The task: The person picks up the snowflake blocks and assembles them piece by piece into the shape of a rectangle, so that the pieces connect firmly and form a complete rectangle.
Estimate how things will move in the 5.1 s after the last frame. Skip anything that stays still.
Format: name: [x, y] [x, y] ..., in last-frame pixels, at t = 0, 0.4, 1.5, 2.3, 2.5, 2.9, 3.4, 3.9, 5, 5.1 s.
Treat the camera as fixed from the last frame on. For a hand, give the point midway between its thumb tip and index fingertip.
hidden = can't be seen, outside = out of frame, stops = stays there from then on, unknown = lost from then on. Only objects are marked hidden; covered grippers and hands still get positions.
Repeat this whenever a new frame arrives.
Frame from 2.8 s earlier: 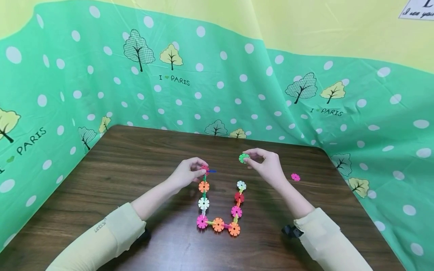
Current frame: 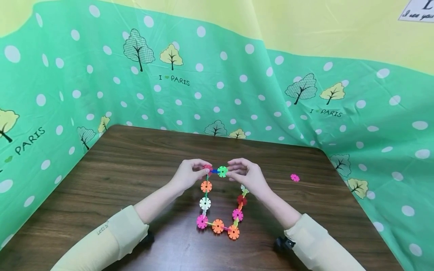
pink snowflake block: [295, 178] [295, 178] [295, 178] [295, 177] [295, 177] [295, 176] [287, 170] [277, 160] [244, 162] [240, 164]
right hand: [234, 170] [250, 166] [302, 173] [303, 177] [303, 178] [303, 177] [295, 169] [283, 159] [247, 164] [244, 166]

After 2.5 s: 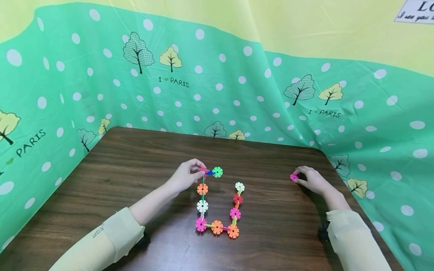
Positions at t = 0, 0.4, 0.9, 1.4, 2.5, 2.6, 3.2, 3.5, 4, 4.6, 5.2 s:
pink snowflake block: [294, 177] [294, 176] [286, 170] [275, 160] [242, 162] [239, 164] [231, 173] [230, 174] [228, 173] [228, 175] [224, 173]
left hand: [212, 172] [212, 171] [214, 172] [216, 171] [219, 171] [219, 171] [221, 173] [221, 174] [222, 174] [221, 174] [218, 173]
right hand: [302, 178] [303, 177] [294, 169] [282, 159] [247, 164] [243, 166] [234, 173] [235, 174] [233, 175] [237, 175] [252, 183]

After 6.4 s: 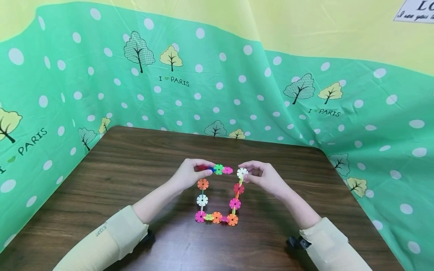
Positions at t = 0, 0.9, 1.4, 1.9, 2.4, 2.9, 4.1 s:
multicolored snowflake block frame: [219, 196] [219, 195] [217, 196] [216, 198] [220, 190] [230, 165] [220, 164]
green snowflake block: [219, 169] [220, 170] [219, 170] [218, 171] [223, 166] [244, 145] [241, 160]
pink snowflake block: [228, 170] [229, 171] [228, 172] [226, 173] [231, 168] [251, 151] [243, 168]
left hand: [220, 170] [226, 170] [229, 171] [229, 172] [226, 163] [214, 168] [202, 152]
right hand: [248, 174] [242, 170] [241, 171] [239, 173] [244, 167] [265, 153] [252, 172]

